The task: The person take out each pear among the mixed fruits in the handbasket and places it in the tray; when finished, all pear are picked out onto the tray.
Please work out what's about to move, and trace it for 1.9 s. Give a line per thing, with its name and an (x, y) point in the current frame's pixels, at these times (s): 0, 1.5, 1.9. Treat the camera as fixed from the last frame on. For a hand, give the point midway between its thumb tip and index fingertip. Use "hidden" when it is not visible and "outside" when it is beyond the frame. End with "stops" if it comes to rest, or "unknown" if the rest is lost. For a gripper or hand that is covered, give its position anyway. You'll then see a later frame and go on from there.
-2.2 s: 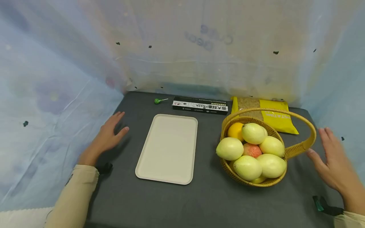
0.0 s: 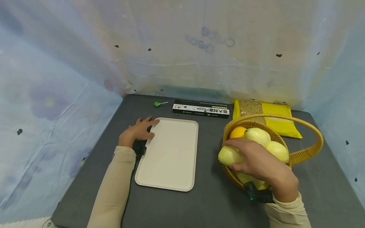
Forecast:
pale green pear: (231, 156) (235, 150) (210, 134)
right hand: (224, 156) (230, 151) (206, 136)

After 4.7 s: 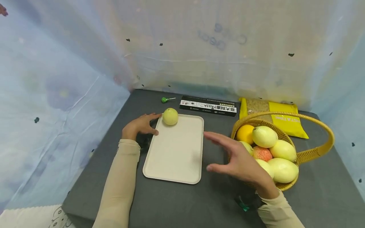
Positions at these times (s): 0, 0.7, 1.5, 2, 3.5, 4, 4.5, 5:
pale green pear: (265, 168) (265, 168) (258, 173) (253, 159) (192, 101) (187, 112) (186, 118) (187, 118)
right hand: (203, 152) (256, 173) (250, 173) (249, 160) (189, 99) (185, 109) (183, 115) (186, 122)

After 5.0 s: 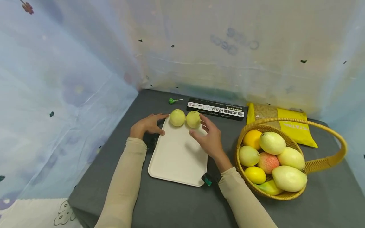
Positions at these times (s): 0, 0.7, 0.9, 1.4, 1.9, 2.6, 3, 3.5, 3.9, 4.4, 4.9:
pale green pear: (290, 178) (290, 178) (290, 178) (290, 178) (290, 179) (281, 180) (280, 180) (281, 173) (271, 163) (249, 147) (219, 134)
right hand: (193, 123) (245, 158) (269, 164) (285, 177) (285, 176) (274, 174) (271, 177) (274, 171) (266, 162) (244, 147) (215, 135)

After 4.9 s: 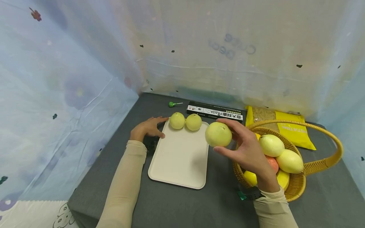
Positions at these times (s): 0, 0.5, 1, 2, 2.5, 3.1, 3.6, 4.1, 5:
pale green pear: (218, 135) (195, 126) (181, 131) (174, 134) stops
right hand: (214, 136) (191, 127) (177, 130) (171, 134) (186, 146) (252, 155) (272, 141) (266, 139) (265, 143)

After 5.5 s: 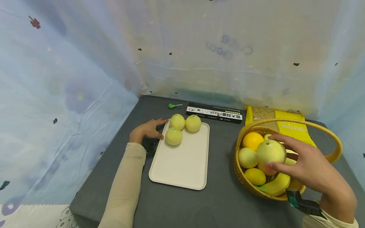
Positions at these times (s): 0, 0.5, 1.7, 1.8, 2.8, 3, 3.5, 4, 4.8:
pale green pear: (271, 153) (245, 141) (194, 130) (193, 131) (192, 137) stops
right hand: (266, 151) (241, 141) (190, 129) (189, 130) (189, 134) (190, 133) (233, 152) (284, 160) (281, 162)

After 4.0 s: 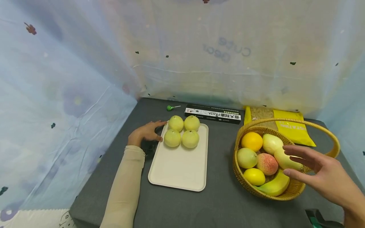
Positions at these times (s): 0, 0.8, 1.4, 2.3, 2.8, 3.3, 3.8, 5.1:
pale green pear: (288, 159) (287, 159) (285, 159) (282, 154) (277, 154) (241, 145) (200, 142) (168, 154)
right hand: (282, 160) (280, 162) (280, 158) (277, 152) (271, 152) (236, 146) (196, 143) (164, 155)

